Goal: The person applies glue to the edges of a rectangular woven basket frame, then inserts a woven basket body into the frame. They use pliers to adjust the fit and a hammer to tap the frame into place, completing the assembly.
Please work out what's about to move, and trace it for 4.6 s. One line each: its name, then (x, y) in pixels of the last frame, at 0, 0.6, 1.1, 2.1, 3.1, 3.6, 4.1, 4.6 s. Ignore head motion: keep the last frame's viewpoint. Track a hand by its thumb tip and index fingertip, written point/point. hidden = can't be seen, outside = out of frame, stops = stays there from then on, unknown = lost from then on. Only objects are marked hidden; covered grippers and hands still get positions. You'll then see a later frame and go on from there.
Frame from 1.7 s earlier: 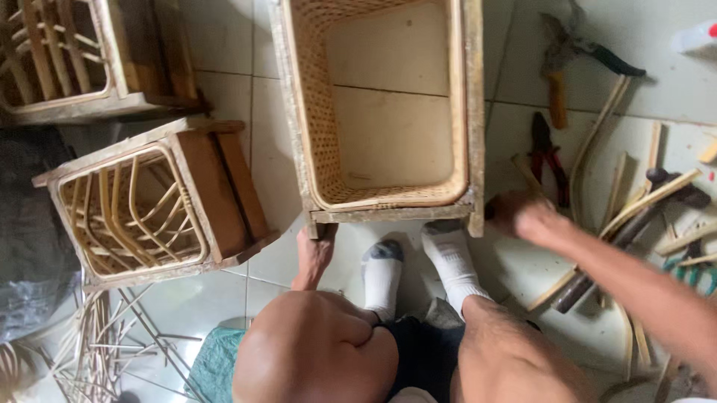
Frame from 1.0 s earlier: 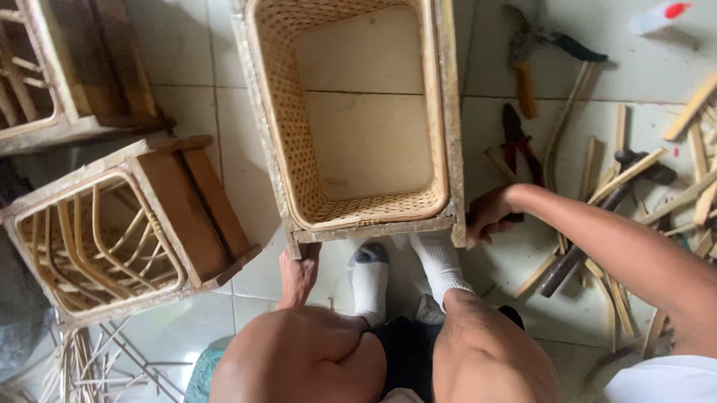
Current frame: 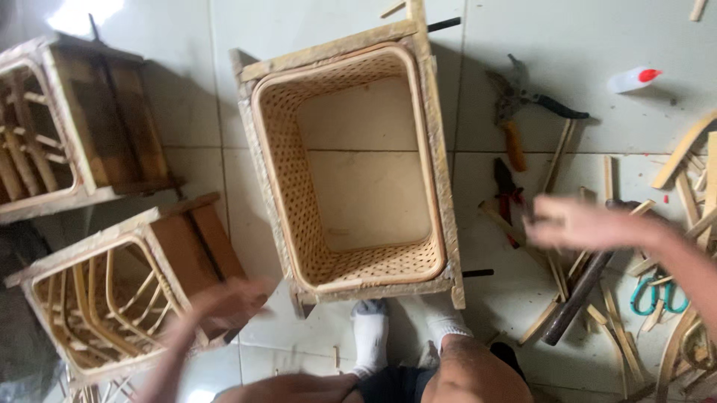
wooden clamp frame with woven basket: (350, 174) (352, 190) (348, 190) (360, 195) (357, 194) (361, 201) (357, 196) (355, 196)
small dark metal wrench: (531, 224) (489, 13) (447, 35) (436, 54) (426, 37) (426, 51) stops
left hand: (282, 285)/(274, 249) (257, 74)/(270, 83) (249, 78)/(260, 86) (243, 87)/(255, 101) (243, 88)/(253, 104) (243, 93)/(252, 111) (243, 89)/(252, 106) (238, 87)/(245, 108)
right hand: (529, 235)/(542, 227) (486, 30)/(478, 24) (438, 47)/(434, 43) (439, 54)/(453, 57) (422, 51)/(432, 56) (421, 66)/(438, 75) (435, 72)/(437, 66) (431, 67)/(434, 67)

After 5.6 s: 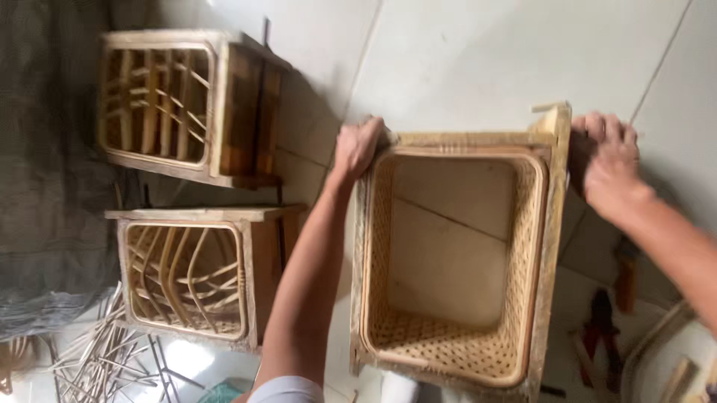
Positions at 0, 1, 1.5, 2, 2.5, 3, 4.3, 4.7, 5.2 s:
wooden clamp frame with woven basket: (454, 257) (448, 242) (447, 249) (442, 204) (435, 195) (442, 203) (479, 203) (457, 206) (473, 192)
small dark metal wrench: (578, 151) (585, 124) (641, 112) (608, 372) (560, 348) (555, 349) hidden (566, 331) (580, 326)
left hand: (388, 118)/(379, 129) (373, 111)/(374, 130) (375, 114)/(379, 127) (365, 246)/(358, 238) (378, 313)/(373, 305) (378, 314)/(371, 311) (376, 320)/(370, 310) (382, 312)/(373, 310) (381, 307)/(375, 301)
right hand: (592, 145)/(583, 121) (587, 124)/(592, 133) (629, 125)/(646, 119) (604, 390)/(600, 365) (579, 363)/(568, 352) (533, 353)/(546, 364) (560, 356)/(564, 348) (559, 356)/(563, 351) (596, 355)/(597, 357)

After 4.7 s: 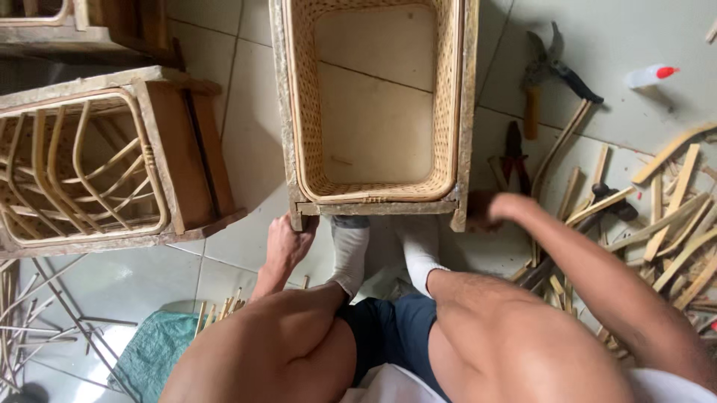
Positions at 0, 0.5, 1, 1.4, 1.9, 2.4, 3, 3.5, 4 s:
wooden clamp frame with woven basket: (375, 95) (388, 71) (399, 83) (393, 74) (391, 73) (388, 69) (368, 66) stops
small dark metal wrench: (479, 204) (489, 193) (495, 200) (490, 195) (484, 189) (481, 193) (467, 199) (492, 226) (458, 196)
left hand: (316, 213)/(306, 217) (315, 204)/(308, 204) (316, 196)/(309, 196) (319, 193)/(310, 197) (319, 191)/(309, 192) (319, 192)/(310, 190) (313, 188)/(302, 186) stops
right hand: (477, 226)/(479, 223) (504, 213)/(505, 214) (516, 214)/(510, 219) (489, 208)/(488, 203) (508, 205)/(509, 207) (474, 225)/(483, 224) (488, 206)/(487, 213) (492, 242)/(501, 242) (455, 216)/(465, 219)

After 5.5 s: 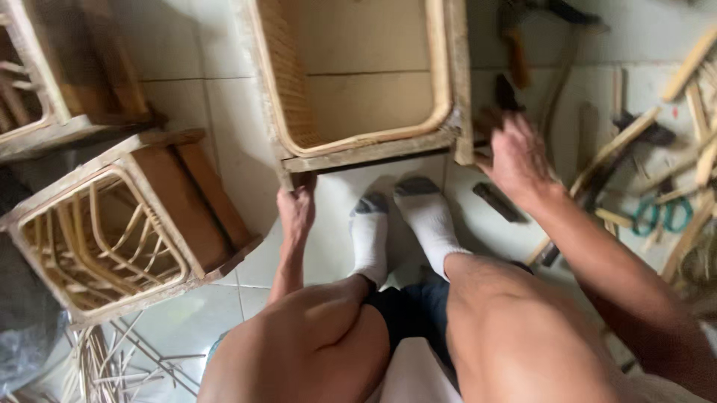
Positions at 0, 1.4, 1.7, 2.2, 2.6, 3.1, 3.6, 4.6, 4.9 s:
wooden clamp frame with woven basket: (358, 50) (347, 56) (355, 61) (340, 55) (357, 39) (365, 30) (358, 40) (344, 51) (352, 46)
small dark metal wrench: (496, 201) (494, 154) (490, 158) (477, 153) (473, 160) (476, 151) (487, 150) hidden hidden
right hand: (472, 170)/(495, 155) (498, 159)/(485, 153) (516, 160)/(502, 157) (480, 162)/(485, 161) (479, 171)/(484, 166) (480, 182)/(487, 170) (482, 176)/(476, 175) (467, 166)/(472, 166) (462, 176)/(480, 164)

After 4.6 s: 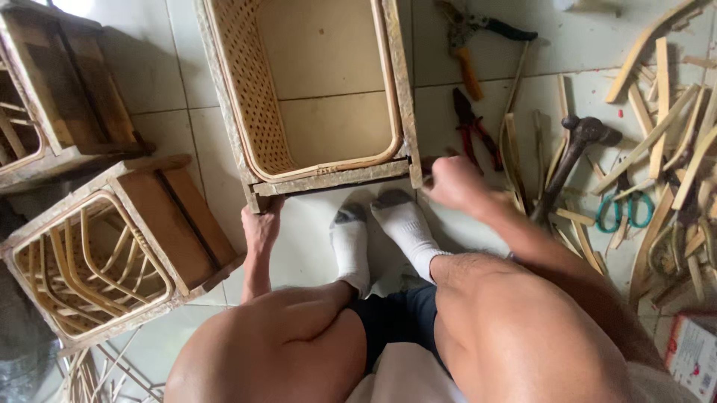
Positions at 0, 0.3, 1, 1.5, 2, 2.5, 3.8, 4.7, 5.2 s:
wooden clamp frame with woven basket: (311, 73) (317, 69) (338, 82) (334, 78) (319, 96) (318, 98) (330, 97) (305, 77) (337, 81)
dark-handled hammer: (562, 174) (562, 174) (562, 174) (562, 174) (562, 174) (562, 174) (562, 174) (562, 174) (559, 201)
left hand: (280, 194)/(276, 195) (278, 194)/(272, 194) (295, 205)/(289, 200) (295, 215)/(288, 204) (171, 89)/(198, 96) outside outside (299, 222)/(274, 202) (299, 204)/(289, 193)
right hand: (430, 181)/(436, 180) (428, 190)/(445, 178) (447, 182)/(456, 172) (455, 185)/(459, 173) outside outside outside (504, 213)/(513, 204) (558, 215)/(570, 211)

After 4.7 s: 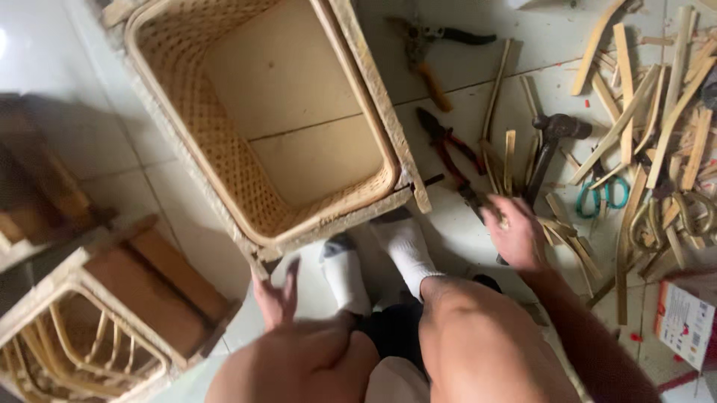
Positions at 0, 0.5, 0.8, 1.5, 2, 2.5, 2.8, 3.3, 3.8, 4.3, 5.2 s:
wooden clamp frame with woven basket: (269, 112) (303, 113) (308, 105) (310, 103) (289, 105) (279, 101) (278, 105) (281, 116) (302, 123) (310, 128) (262, 99)
dark-handled hammer: (540, 168) (547, 183) (557, 169) (561, 175) (563, 187) (487, 228) (533, 216) (572, 207) (496, 248) (444, 244) (537, 196)
left hand: (295, 261)/(265, 246) (291, 245)/(278, 235) (285, 249)/(272, 235) (288, 249)/(275, 235) (291, 250)/(281, 241) (292, 250)/(275, 238) (305, 254)/(260, 235) (309, 250)/(285, 237) (300, 256)/(282, 242) (303, 255)/(282, 242) (305, 251)/(274, 241)
right hand: (490, 212)/(496, 201) (538, 199)/(547, 193) (545, 185)/(556, 184) (550, 195)/(564, 194) (551, 205)/(560, 206) (496, 219)/(465, 234) (529, 222)/(517, 228) (557, 212)/(563, 217) (495, 275)/(484, 252) (452, 270)/(451, 248) (565, 201)/(574, 189)

